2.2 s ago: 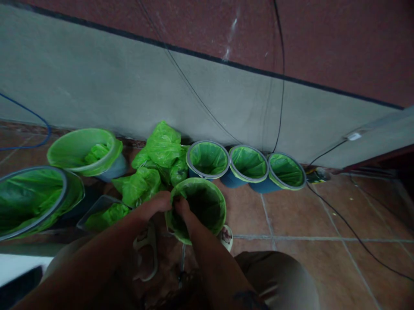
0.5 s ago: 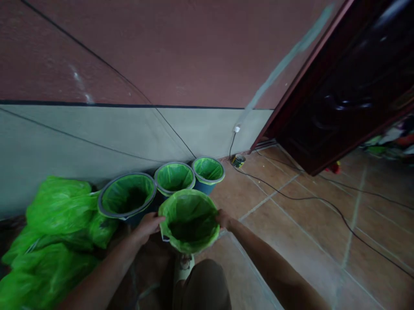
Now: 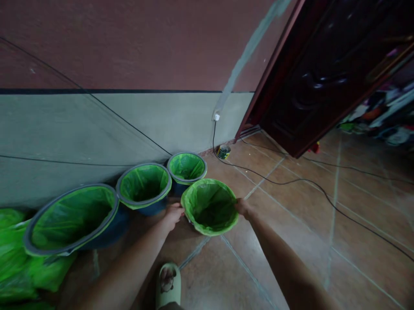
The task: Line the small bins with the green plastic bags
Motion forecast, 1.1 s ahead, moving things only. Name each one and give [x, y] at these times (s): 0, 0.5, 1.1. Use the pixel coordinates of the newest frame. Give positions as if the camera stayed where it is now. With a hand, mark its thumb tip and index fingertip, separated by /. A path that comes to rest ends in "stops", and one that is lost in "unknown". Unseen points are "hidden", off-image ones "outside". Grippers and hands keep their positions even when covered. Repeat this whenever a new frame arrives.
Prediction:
left hand: [185, 210]/[187, 209] [186, 216]/[185, 214] [120, 246]/[118, 242]

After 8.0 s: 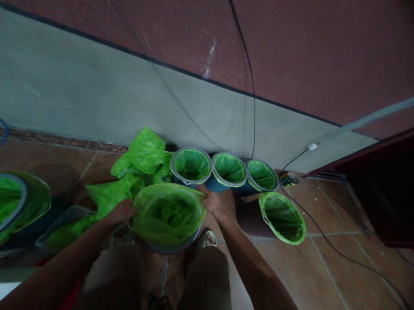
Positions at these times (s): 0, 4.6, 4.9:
left hand: [141, 211]/[138, 211] [167, 186]/[165, 190] [170, 192]/[172, 192]
right hand: [201, 198]/[200, 198] [199, 213]/[198, 213] [196, 210]/[195, 208]

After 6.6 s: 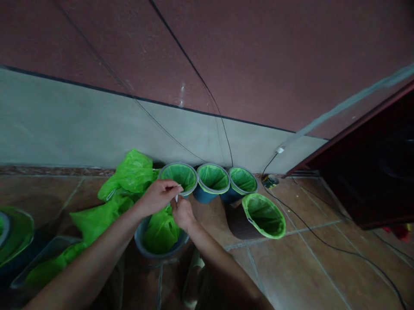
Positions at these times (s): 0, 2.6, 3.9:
left hand: [183, 188]/[180, 197] [173, 198]/[179, 197] unknown
right hand: [169, 199]/[168, 204] [167, 200]/[170, 201] [177, 194]/[176, 196]

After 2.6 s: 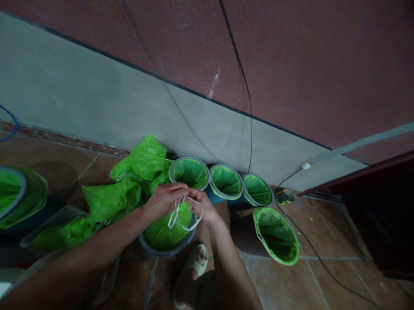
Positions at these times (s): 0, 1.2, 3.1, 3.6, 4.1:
right hand: [179, 199]/[181, 200] [189, 193]/[188, 194] unknown

